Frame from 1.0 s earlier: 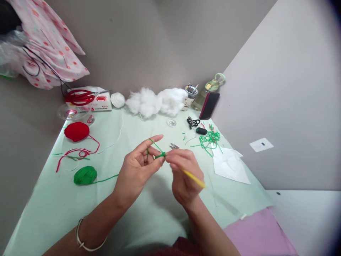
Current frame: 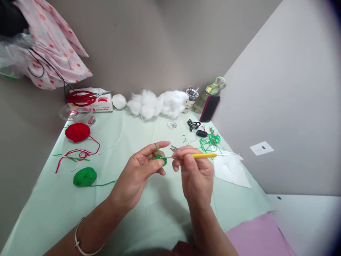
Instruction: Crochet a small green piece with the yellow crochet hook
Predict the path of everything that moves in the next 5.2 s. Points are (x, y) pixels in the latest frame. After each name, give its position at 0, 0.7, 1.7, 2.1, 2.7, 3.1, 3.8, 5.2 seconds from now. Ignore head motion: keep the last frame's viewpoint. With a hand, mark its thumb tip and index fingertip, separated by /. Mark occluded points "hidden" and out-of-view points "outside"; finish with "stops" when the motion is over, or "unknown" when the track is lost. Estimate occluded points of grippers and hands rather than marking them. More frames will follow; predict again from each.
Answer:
yellow crochet hook: (204, 156) (192, 149) (198, 150) (202, 157) (207, 155) (181, 194) (200, 161) (207, 156)
small green crochet piece: (161, 161) (161, 166) (161, 162) (168, 163) (165, 162) (166, 160) (167, 159) (163, 161)
left hand: (168, 157)/(170, 144) (166, 163)/(174, 148) (173, 163)/(177, 149) (170, 158)/(174, 147) (166, 160)/(169, 146) (169, 161)/(168, 143) (169, 158)/(171, 145) (165, 158)/(168, 142)
right hand: (185, 153)/(177, 156) (186, 146)/(180, 155) (191, 149)/(182, 156) (184, 154)/(176, 156) (192, 153)/(182, 157) (172, 166)/(165, 163) (180, 154)/(174, 153) (190, 155)/(179, 156)

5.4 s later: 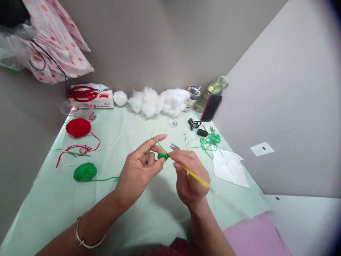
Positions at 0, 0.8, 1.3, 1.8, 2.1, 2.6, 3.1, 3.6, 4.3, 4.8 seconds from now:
yellow crochet hook: (197, 178) (184, 183) (202, 155) (197, 172) (197, 173) (207, 166) (204, 157) (211, 164) (199, 171) (199, 159)
small green crochet piece: (163, 156) (165, 163) (165, 157) (163, 154) (166, 155) (165, 155) (169, 159) (164, 158) (165, 156) (167, 159)
left hand: (168, 156)/(166, 137) (169, 153)/(172, 142) (166, 150)/(172, 144) (168, 153)/(168, 144) (169, 152)/(170, 144) (169, 152)/(168, 142) (173, 158)/(168, 137) (170, 156)/(165, 137) (172, 155)/(169, 140) (172, 156)/(172, 143)
right hand: (175, 163)/(166, 157) (172, 162)/(166, 155) (186, 151)/(179, 151) (177, 159)/(171, 155) (178, 159)/(172, 156) (187, 158)/(179, 155) (188, 153)/(178, 153) (190, 160)/(179, 158) (176, 160)/(169, 156) (182, 154)/(174, 155)

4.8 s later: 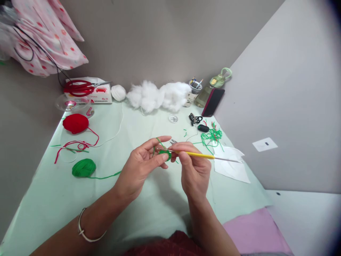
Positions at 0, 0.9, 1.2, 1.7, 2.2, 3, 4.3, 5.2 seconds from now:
yellow crochet hook: (200, 155) (186, 183) (208, 153) (213, 151) (206, 147) (187, 177) (206, 153) (203, 146)
right hand: (181, 150)/(173, 150) (173, 160)/(165, 156) (188, 150)/(179, 149) (191, 148)/(182, 147) (192, 145)/(182, 148) (173, 156)/(167, 151) (189, 150)/(178, 149) (192, 145)/(182, 148)

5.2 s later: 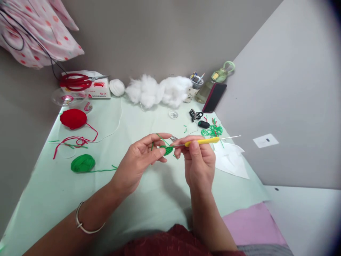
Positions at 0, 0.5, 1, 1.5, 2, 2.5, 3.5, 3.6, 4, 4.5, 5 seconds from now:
yellow crochet hook: (204, 142) (210, 162) (210, 152) (210, 145) (213, 149) (212, 155) (200, 164) (213, 150) (179, 179) (204, 144) (177, 177)
right hand: (193, 141)/(182, 143) (183, 151)/(175, 146) (191, 146)/(181, 145) (196, 143)/(183, 145) (192, 147)/(182, 144) (184, 148)/(176, 145) (180, 151)/(171, 147) (190, 146)/(180, 144) (171, 155)/(166, 149) (189, 141)/(181, 143) (170, 156)/(163, 151)

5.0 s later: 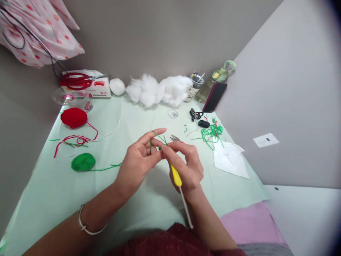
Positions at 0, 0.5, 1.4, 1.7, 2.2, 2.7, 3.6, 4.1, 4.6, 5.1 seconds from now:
yellow crochet hook: (176, 176) (200, 156) (184, 145) (190, 152) (214, 179) (226, 181) (195, 168) (175, 162) (181, 161) (189, 155)
small green crochet piece: (161, 149) (165, 148) (160, 151) (167, 157) (190, 186) (204, 186) (170, 179) (153, 168) stops
left hand: (169, 147)/(167, 133) (170, 147)/(168, 132) (163, 138)/(169, 139) (170, 143)/(175, 142) (196, 182)/(191, 165) (208, 181)/(201, 166) (176, 170)/(171, 158) (157, 168)/(154, 154) stops
right hand: (169, 154)/(162, 150) (176, 150)/(168, 147) (171, 144)/(164, 142) (172, 155)/(172, 146) (200, 185)/(193, 176) (211, 187)/(205, 179) (180, 169)/(170, 172) (159, 163)/(152, 164) (164, 161)/(159, 161) (177, 155)/(168, 162)

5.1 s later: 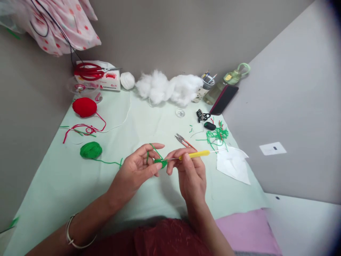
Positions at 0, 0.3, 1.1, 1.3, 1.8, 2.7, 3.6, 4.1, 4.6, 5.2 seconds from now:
yellow crochet hook: (197, 154) (199, 181) (179, 189) (204, 159) (200, 157) (189, 187) (205, 163) (206, 167) (197, 172) (203, 163)
small green crochet piece: (161, 164) (157, 162) (157, 159) (161, 161) (161, 163) (162, 162) (162, 165) (165, 166) (168, 166) (165, 164)
left hand: (163, 162)/(162, 148) (161, 163)/(159, 149) (167, 157)/(168, 146) (164, 157)/(168, 147) (164, 161)/(165, 147) (170, 162)/(168, 147) (166, 163)/(167, 150) (167, 162)/(168, 146) (170, 164)/(169, 146) (168, 161)/(168, 147)
right hand: (185, 153)/(175, 158) (174, 171)/(163, 167) (172, 165)/(163, 160) (184, 157)/(175, 158) (184, 156)/(175, 159) (172, 167)/(164, 164) (185, 161)/(175, 165) (183, 163)/(174, 164) (178, 163)/(171, 162) (184, 159)/(176, 160)

